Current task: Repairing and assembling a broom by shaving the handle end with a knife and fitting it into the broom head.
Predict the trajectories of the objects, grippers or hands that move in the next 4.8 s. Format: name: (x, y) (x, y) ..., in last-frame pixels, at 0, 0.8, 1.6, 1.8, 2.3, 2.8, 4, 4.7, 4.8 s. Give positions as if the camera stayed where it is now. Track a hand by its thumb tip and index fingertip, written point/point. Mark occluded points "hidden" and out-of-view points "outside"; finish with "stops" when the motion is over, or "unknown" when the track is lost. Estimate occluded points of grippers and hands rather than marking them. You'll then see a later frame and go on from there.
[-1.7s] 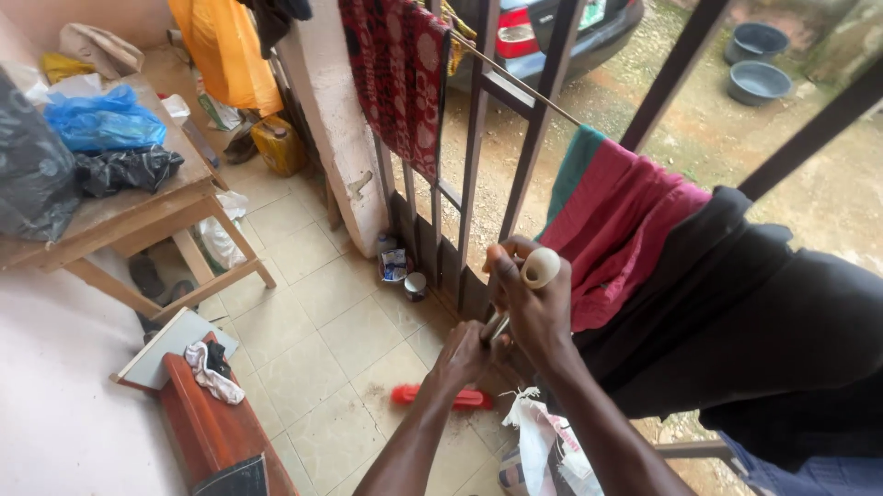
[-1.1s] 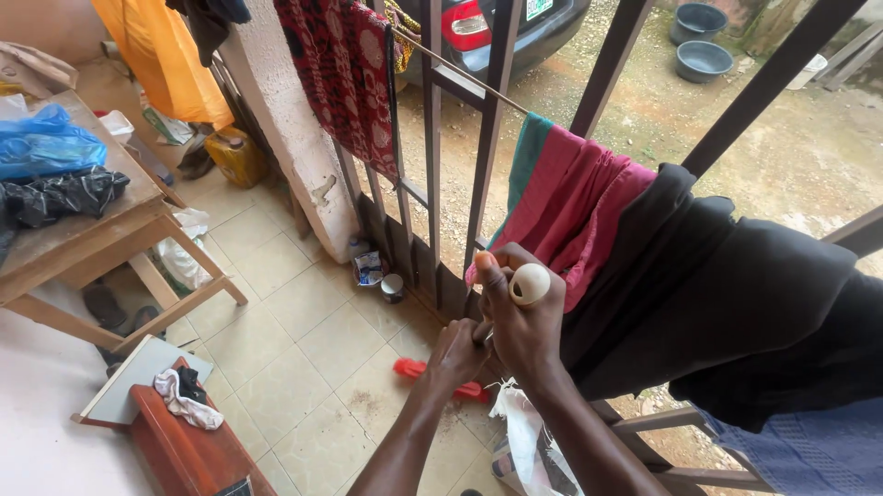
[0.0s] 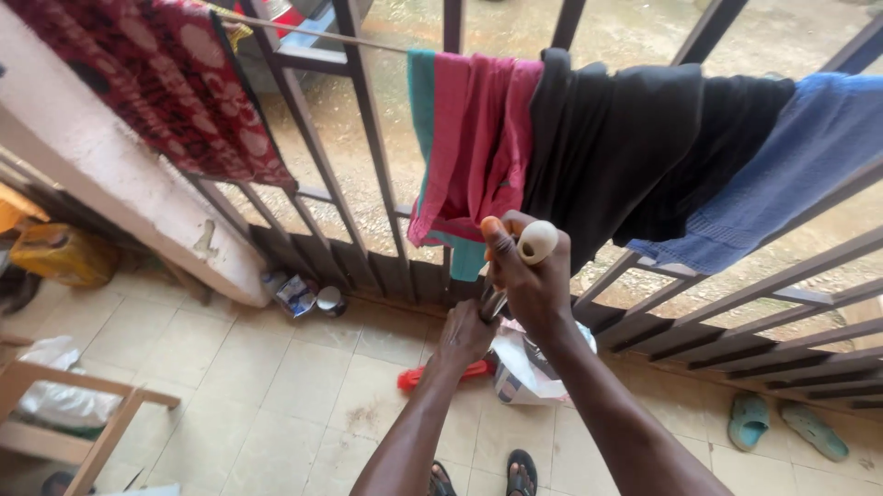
broom with red head and white-tipped handle: (490, 306) (479, 290) (450, 301) (437, 300) (432, 302) (420, 311) (477, 318) stops
left hand: (499, 319)/(486, 319) (492, 297)/(485, 289) (467, 304)/(465, 308) (455, 300)/(461, 305) (448, 297)/(455, 292) (447, 298)/(443, 282) (474, 313)/(478, 317) (485, 301)/(492, 308) (487, 315)/(487, 323)
right hand: (486, 222)/(489, 256) (490, 229)/(493, 262) (437, 238)/(454, 271) (417, 263)/(421, 253) (400, 275)/(405, 275) (387, 292)/(420, 303) (465, 295)/(490, 310) (477, 307)/(499, 324) (480, 304)/(502, 326)

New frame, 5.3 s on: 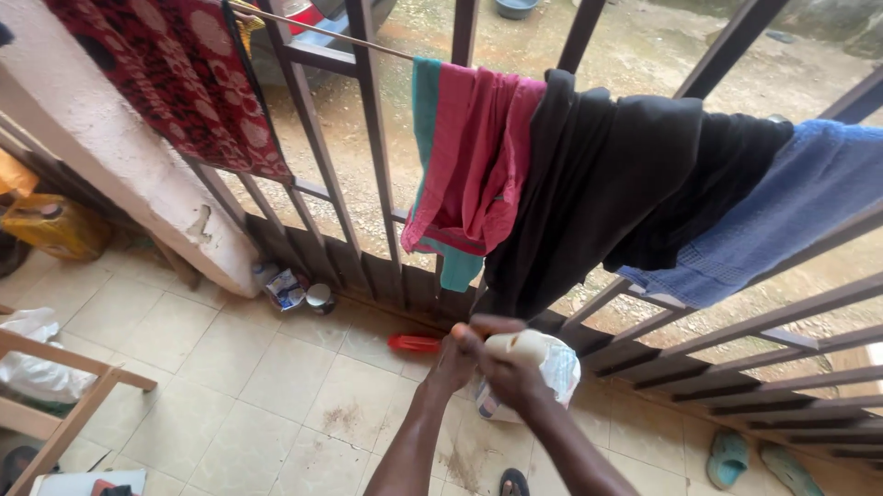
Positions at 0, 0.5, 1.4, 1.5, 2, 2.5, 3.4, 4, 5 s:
broom with red head and white-tipped handle: (469, 346) (484, 336) (490, 334) (491, 336) (477, 337) (443, 314) (309, 365) (308, 376) (229, 408)
left hand: (490, 332)/(485, 338) (498, 349)/(487, 353) (498, 352)/(482, 364) (501, 354)/(486, 364) (486, 348)/(475, 356) (457, 306)/(457, 318) (337, 342)/(334, 340) (323, 348)/(322, 348) (263, 382)/(273, 392)
right hand: (463, 324)/(473, 346) (486, 306)/(500, 341) (486, 296)/(503, 332) (486, 285)/(506, 324) (472, 291)/(488, 329) (423, 290)/(442, 317) (250, 361)/(282, 367) (260, 383)/(289, 375) (146, 439)/(204, 424)

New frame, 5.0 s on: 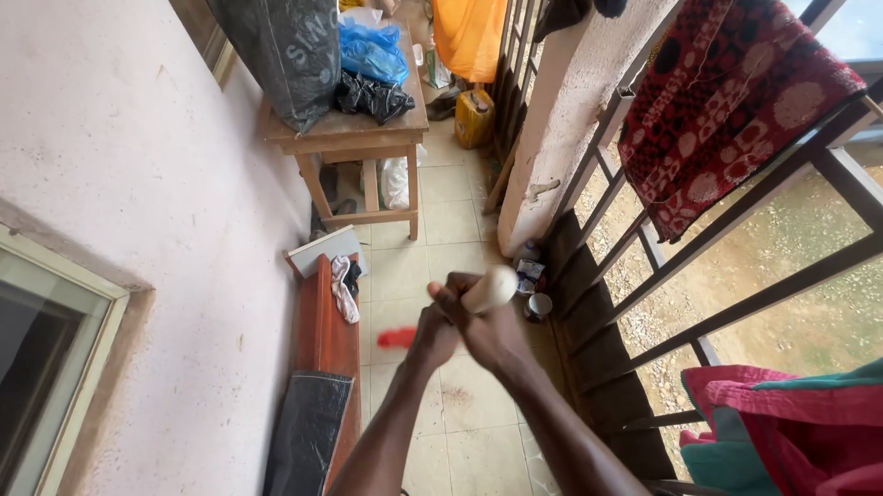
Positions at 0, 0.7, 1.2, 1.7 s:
broom with red head and white-tipped handle: (450, 313) (395, 325) (394, 356) (414, 429)
left hand: (466, 317)/(461, 328) (417, 325)/(418, 325) (410, 349)/(409, 350) (433, 403)/(438, 399)
right hand: (430, 290)/(451, 316) (359, 333)/(374, 342) (366, 369)/(389, 379) (392, 454)/(421, 455)

